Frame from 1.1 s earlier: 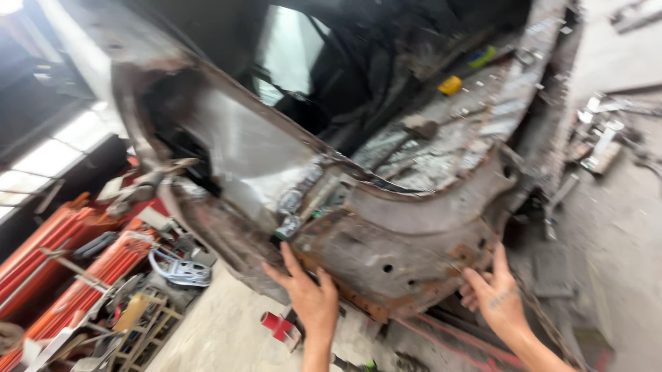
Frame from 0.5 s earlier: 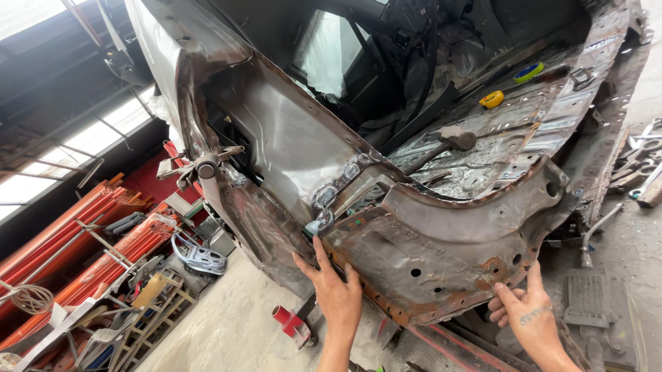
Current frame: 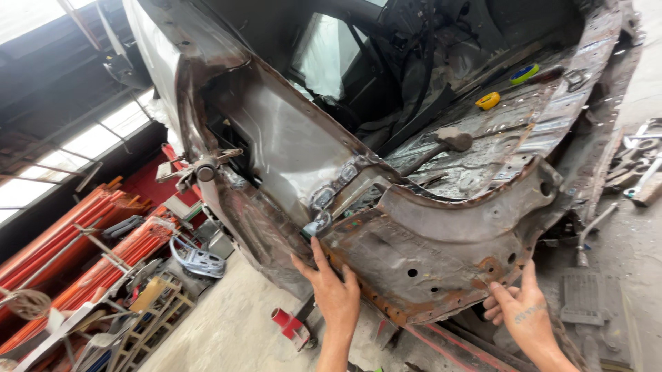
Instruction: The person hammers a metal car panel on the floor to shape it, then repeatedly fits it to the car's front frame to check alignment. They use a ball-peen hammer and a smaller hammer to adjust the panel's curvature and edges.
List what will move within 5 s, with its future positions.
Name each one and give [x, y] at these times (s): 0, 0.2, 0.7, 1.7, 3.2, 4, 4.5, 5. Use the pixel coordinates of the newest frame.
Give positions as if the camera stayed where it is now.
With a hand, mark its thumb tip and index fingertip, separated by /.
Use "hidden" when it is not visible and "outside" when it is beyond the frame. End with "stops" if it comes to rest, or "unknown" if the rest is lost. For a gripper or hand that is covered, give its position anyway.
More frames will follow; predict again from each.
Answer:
right hand: [493, 282]/[519, 256] [494, 285]/[534, 261] [496, 289]/[539, 262] [498, 291]/[538, 260] [495, 284]/[529, 254] stops

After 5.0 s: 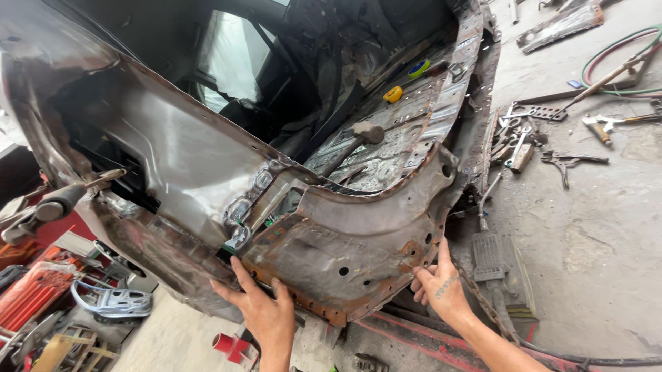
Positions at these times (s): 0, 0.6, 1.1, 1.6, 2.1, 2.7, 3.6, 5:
rusty curved metal car panel: [355, 241] [359, 238] [358, 238] [358, 238] [359, 238] [359, 237] [361, 237] [365, 233]
right hand: [417, 267]/[442, 232] [418, 263]/[447, 232] [418, 263]/[439, 229] [418, 264]/[445, 230] [419, 263]/[441, 229] [419, 264]/[446, 231] [421, 262]/[435, 233] [428, 257]/[434, 230]

